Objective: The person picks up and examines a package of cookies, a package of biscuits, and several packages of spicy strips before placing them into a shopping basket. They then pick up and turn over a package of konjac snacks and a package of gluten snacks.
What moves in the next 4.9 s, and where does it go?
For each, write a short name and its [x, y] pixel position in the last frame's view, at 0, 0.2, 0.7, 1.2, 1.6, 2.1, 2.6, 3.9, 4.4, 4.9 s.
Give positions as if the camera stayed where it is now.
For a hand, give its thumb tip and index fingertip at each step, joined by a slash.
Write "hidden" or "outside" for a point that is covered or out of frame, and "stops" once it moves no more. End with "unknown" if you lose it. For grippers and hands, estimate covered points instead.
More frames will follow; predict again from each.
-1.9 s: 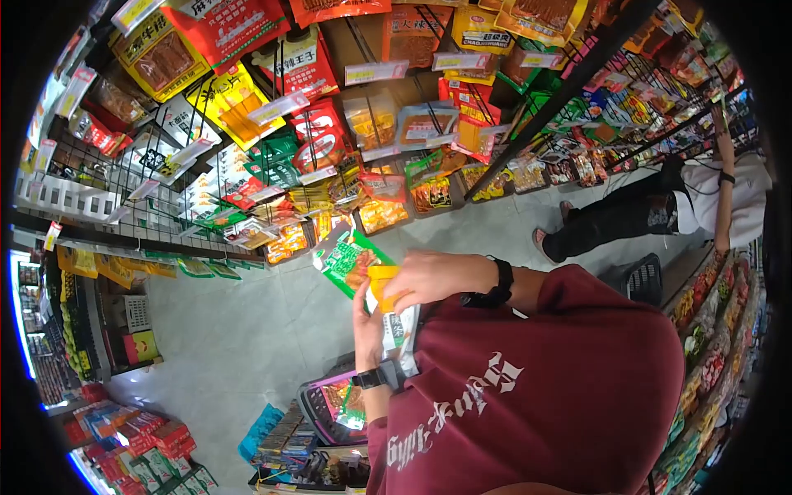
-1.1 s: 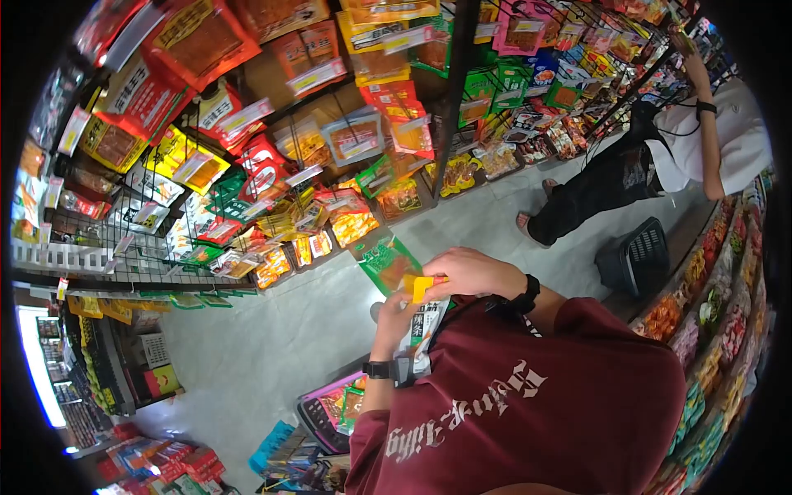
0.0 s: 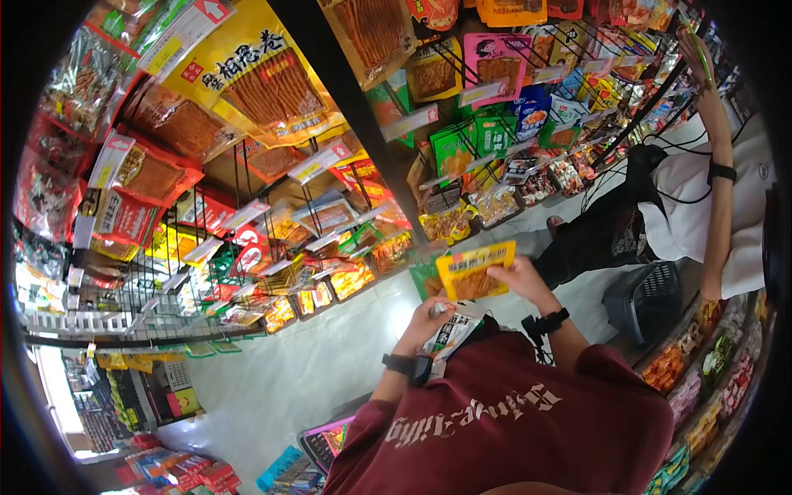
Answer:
yellow snack packet: [476, 271] [493, 206] [489, 132] [487, 119] [480, 121] [437, 74] stops
green spicy strip packet: [428, 277] [444, 238] [440, 194] [445, 199] [442, 194] [445, 207] [444, 195] [418, 152] [424, 155] [429, 160]
white gluten snack packet: [450, 337] [451, 299] [457, 263] [486, 251] [481, 246] [476, 267] [471, 266] [469, 272] [462, 275] [461, 275]
left hand: [453, 313]/[452, 305] [452, 286]/[452, 278] [449, 254]/[451, 246] [478, 247]/[477, 240] [474, 245]/[473, 236] [467, 262]/[468, 256] [465, 258]/[467, 249] [452, 260]/[450, 254] [450, 264]/[449, 258] [454, 269]/[454, 262]
right hand: [490, 272]/[487, 265] [506, 205]/[504, 198] [500, 120]/[499, 110] [494, 107]/[489, 99] [487, 108]/[482, 99] [465, 90]/[476, 83] [461, 204]/[453, 200] [433, 151]/[428, 147] [430, 145]/[426, 142] [435, 155]/[433, 151]

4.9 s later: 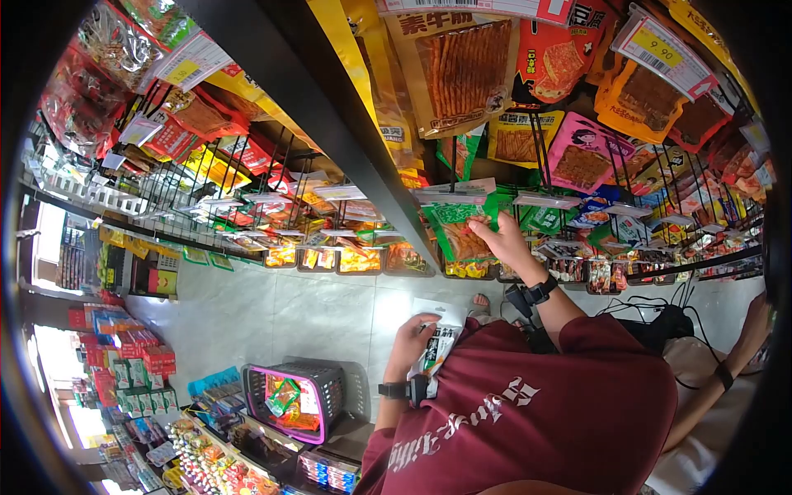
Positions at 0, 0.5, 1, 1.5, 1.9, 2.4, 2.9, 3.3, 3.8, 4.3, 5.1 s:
green spicy strip packet: [464, 226] [460, 220] [463, 157] [463, 188] [463, 188] hidden hidden hidden hidden hidden hidden
white gluten snack packet: [437, 337] [434, 342] [436, 350] [381, 339] [383, 333] [340, 333] [281, 339] [262, 359] [261, 362] [243, 331] [183, 273]
left hand: [434, 328]/[438, 322] [432, 329]/[435, 323] [427, 334]/[430, 326] [369, 338]/[356, 321] [370, 342]/[339, 316] [356, 361]/[347, 341] [296, 356]/[293, 350] [269, 379]/[270, 371] [264, 384]/[265, 372] [247, 353]/[244, 339] [189, 294]/[189, 282]
right hand: [473, 225]/[474, 217] [469, 215]/[471, 210] [476, 159]/[496, 152] [441, 292]/[438, 281] [405, 346]/[401, 334] [357, 346]/[353, 336] [296, 334]/[295, 332] [274, 366]/[274, 363] [272, 380]/[274, 370] [254, 344]/[255, 335] [183, 268]/[184, 264]

